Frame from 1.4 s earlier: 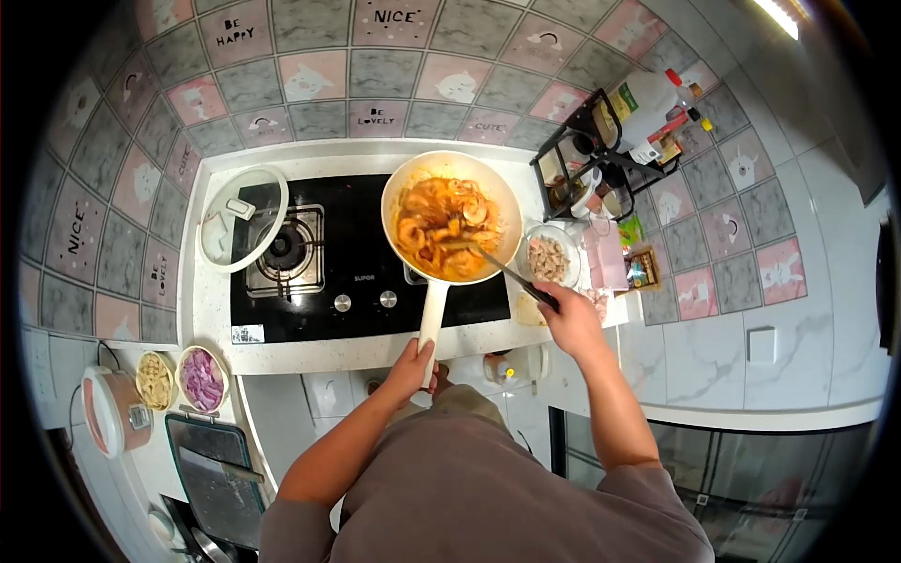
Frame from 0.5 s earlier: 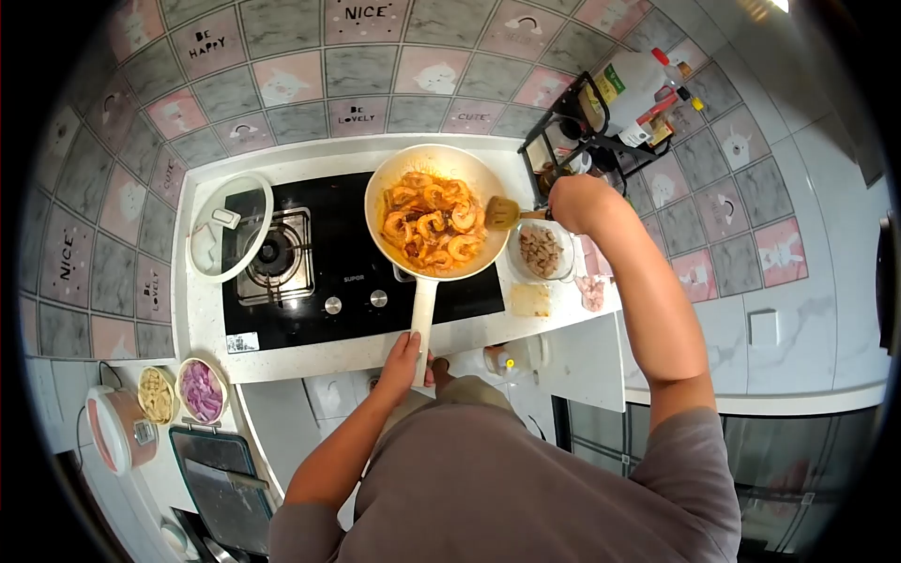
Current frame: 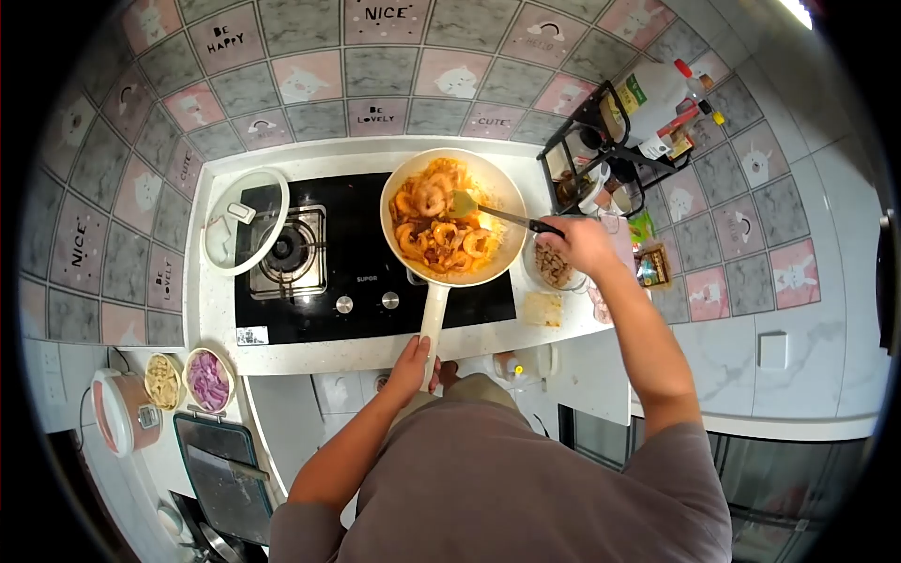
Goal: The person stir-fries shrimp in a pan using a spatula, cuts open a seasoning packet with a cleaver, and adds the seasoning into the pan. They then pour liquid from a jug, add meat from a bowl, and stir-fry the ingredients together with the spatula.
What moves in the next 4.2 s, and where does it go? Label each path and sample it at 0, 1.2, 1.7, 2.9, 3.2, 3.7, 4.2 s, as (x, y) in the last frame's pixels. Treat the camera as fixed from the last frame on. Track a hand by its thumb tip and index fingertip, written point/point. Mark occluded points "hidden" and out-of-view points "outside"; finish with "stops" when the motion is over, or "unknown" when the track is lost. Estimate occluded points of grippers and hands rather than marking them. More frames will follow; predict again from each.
slotted spatula with black handle: (510, 217) (501, 236) (502, 243) (516, 267) (510, 242) (522, 259) (499, 239)
right hand: (545, 238)/(547, 226) (531, 257)/(533, 252) (543, 274)/(536, 253) (559, 298)/(554, 279) (546, 277)/(544, 263) (560, 299)/(557, 280) (520, 265)/(517, 243)

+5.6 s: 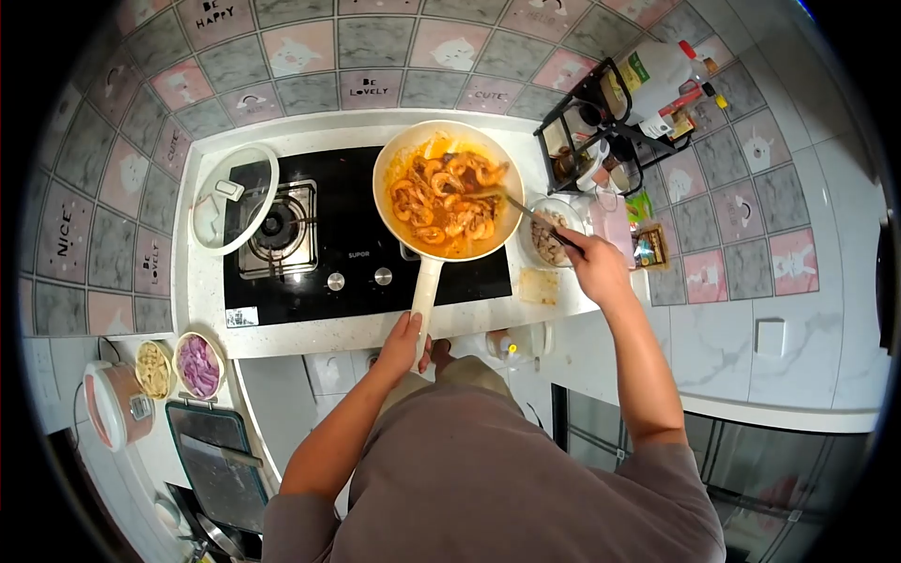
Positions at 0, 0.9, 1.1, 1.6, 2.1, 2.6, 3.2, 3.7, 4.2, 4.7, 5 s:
slotted spatula with black handle: (532, 214) (511, 204) (511, 240) (512, 201) (530, 248) (494, 206) (515, 210) (531, 224) (518, 248) (478, 215) (521, 241)
right hand: (570, 250)/(563, 232) (540, 238)/(536, 221) (555, 269)/(548, 251) (546, 233)/(542, 219) (571, 278)/(563, 265) (524, 236)/(520, 223) (551, 245)/(549, 230) (568, 258)/(564, 245) (562, 277)/(557, 262) (507, 248)/(500, 229) (566, 276)/(559, 257)

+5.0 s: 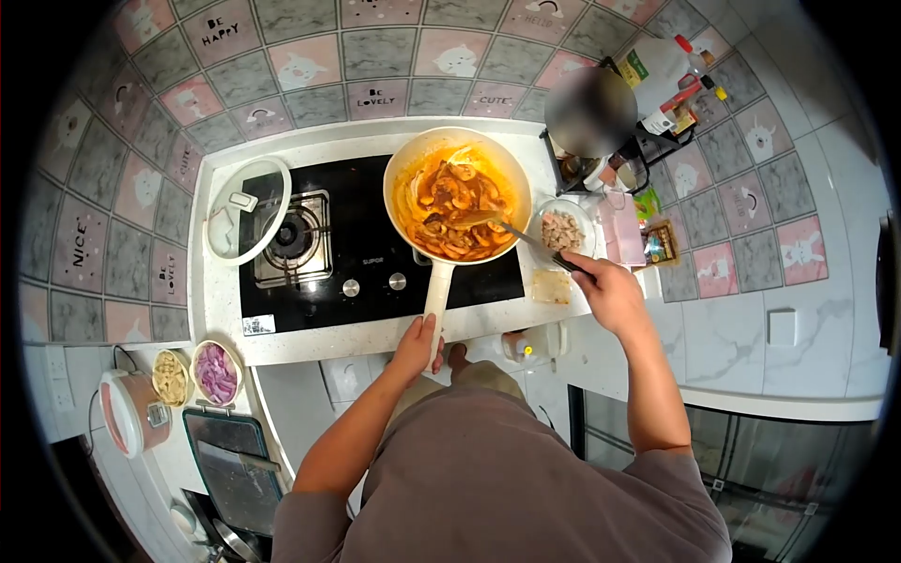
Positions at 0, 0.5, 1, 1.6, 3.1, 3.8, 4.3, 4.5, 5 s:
slotted spatula with black handle: (529, 241) (497, 239) (509, 213) (525, 213) (523, 233) (503, 224) (524, 224) (495, 235) (518, 227)
right hand: (575, 274)/(567, 255) (528, 265)/(521, 246) (544, 245)/(540, 229) (556, 252)/(556, 236) (556, 270)/(552, 250) (529, 255)/(525, 236) (560, 254)/(557, 241) (528, 269)/(522, 255) (542, 260)/(541, 241)

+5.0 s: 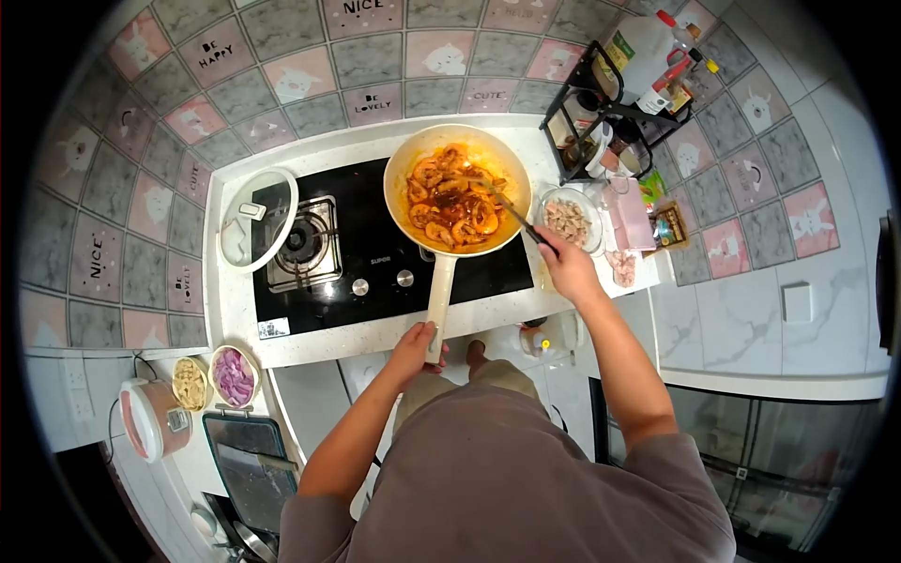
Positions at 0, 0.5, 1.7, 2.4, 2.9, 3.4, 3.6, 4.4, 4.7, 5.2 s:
slotted spatula with black handle: (515, 215) (522, 212) (513, 241) (511, 242) (502, 242) (509, 238) (519, 236) (478, 247) stops
left hand: (429, 322)/(440, 334) (430, 323)/(439, 334) (431, 323)/(440, 334) (432, 325)/(440, 333) (432, 326)/(438, 332) (429, 327)/(436, 333) (425, 330)/(432, 336) (394, 327)/(402, 328) (408, 323)/(416, 320) (525, 350)/(525, 342)
right hand: (541, 246)/(539, 228) (551, 248)/(548, 230) (560, 281)/(553, 259) (551, 278)/(549, 258) (535, 276)/(532, 254) (548, 271)/(543, 253) (562, 275)/(557, 253) (556, 296)/(550, 287) (592, 251)/(593, 255) (589, 239)/(582, 240)

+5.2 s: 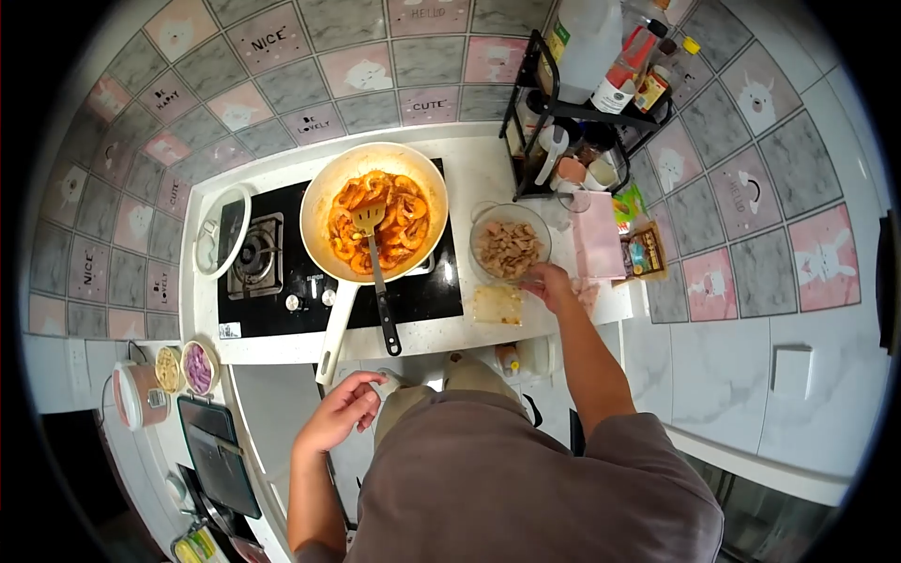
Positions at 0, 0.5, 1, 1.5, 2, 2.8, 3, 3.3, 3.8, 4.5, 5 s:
clear glass bowl: (510, 243) (499, 257) (425, 195) (342, 158) (325, 160) (400, 159) (475, 200) (513, 259) (511, 246) (501, 244) (501, 244)
pale meat pieces: (508, 248) (501, 258) (455, 184) (379, 177) (377, 211) stops
shrimp in orange sauce: (379, 222) (379, 222) (379, 222) (379, 222) (379, 222) (379, 222) (379, 222) (379, 222) (379, 222) (379, 222) (358, 229)
left hand: (374, 394)/(385, 384) (377, 384)/(390, 375) (350, 361)/(364, 347) (300, 376)/(313, 364) (294, 371)/(309, 359) (306, 382)/(318, 368) (314, 384)/(327, 370) (337, 382)/(350, 368) (346, 396)/(357, 382) (325, 349)/(326, 344) (332, 341)/(345, 348)
right hand: (532, 265)/(528, 265) (531, 294)/(529, 263) (485, 212)/(483, 148) (406, 150)/(349, 116) (393, 154)/(328, 134) (447, 176)/(462, 118) (504, 246)/(532, 208) (526, 291)/(552, 272) (523, 271)/(535, 261) (376, 332)/(391, 313) (398, 310)/(387, 276)

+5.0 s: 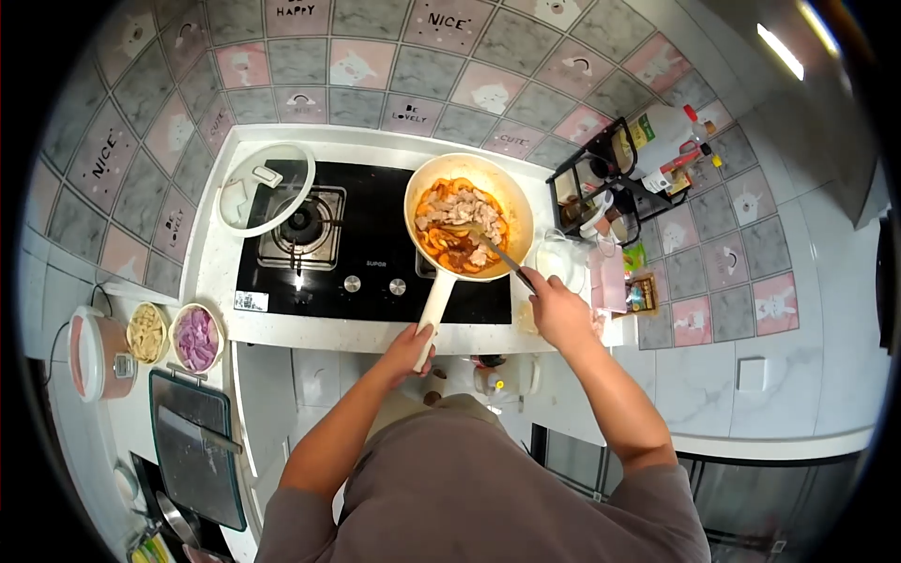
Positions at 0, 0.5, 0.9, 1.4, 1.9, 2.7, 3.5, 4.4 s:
slotted spatula with black handle: (504, 256) (554, 231) (517, 234) (549, 210) (516, 248) (554, 237) (533, 233) (517, 262)
pale meat pieces: (463, 214) (463, 214) (452, 212) (446, 217) (438, 213) (440, 222) (442, 220) (447, 207)
right hand: (535, 301)/(530, 273) (573, 225)/(580, 227) (540, 249)/(544, 249) (591, 228)/(594, 221) (542, 258)/(544, 264) (587, 231)/(587, 223) (576, 252)/(574, 236) (562, 290)/(557, 273)

